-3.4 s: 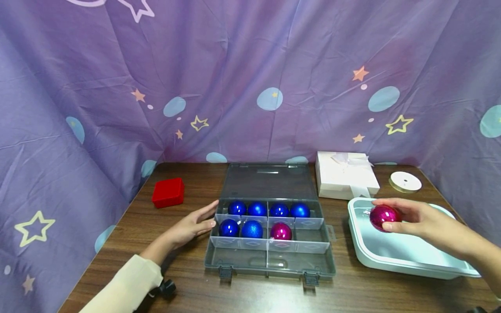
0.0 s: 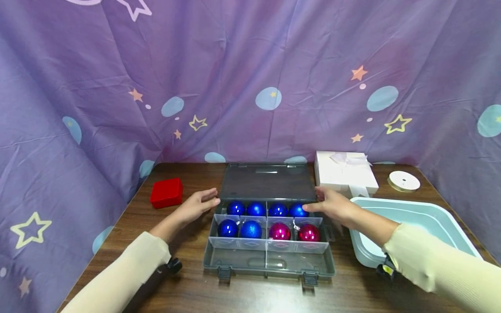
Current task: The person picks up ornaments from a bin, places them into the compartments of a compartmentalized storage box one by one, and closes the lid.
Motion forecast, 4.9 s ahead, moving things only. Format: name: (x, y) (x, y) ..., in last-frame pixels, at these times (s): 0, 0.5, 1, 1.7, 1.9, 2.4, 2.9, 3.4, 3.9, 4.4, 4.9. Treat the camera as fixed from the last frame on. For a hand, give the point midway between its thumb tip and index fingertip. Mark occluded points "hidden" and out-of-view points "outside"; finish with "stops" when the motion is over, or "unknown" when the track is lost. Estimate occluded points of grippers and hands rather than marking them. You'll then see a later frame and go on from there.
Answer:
gray translucent compartment box with lid: (268, 228) (268, 228) (269, 226) (267, 222) (267, 220) (267, 217) (266, 210) (267, 213) (267, 217) (268, 225) (263, 217)
left hand: (226, 194) (231, 191) (231, 191) (231, 190) (230, 189) (229, 186) (229, 173) (223, 162) (215, 164) (215, 193) (217, 207)
right hand: (313, 198) (315, 195) (318, 194) (319, 196) (319, 195) (318, 189) (315, 180) (318, 175) (333, 169) (333, 198) (323, 212)

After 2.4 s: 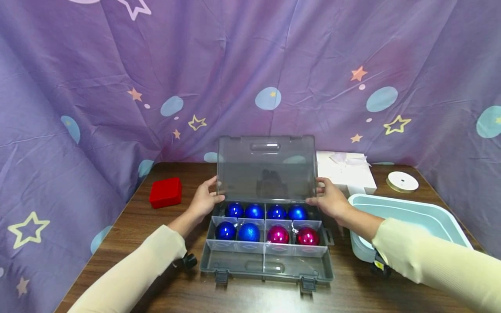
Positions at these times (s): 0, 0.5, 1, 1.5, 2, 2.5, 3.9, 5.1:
left hand: (229, 186) (229, 173) (222, 162) (215, 164) (214, 193) (216, 207) (225, 218) (232, 235)
right hand: (317, 189) (315, 180) (317, 175) (332, 170) (332, 198) (323, 212) (308, 226) (302, 236)

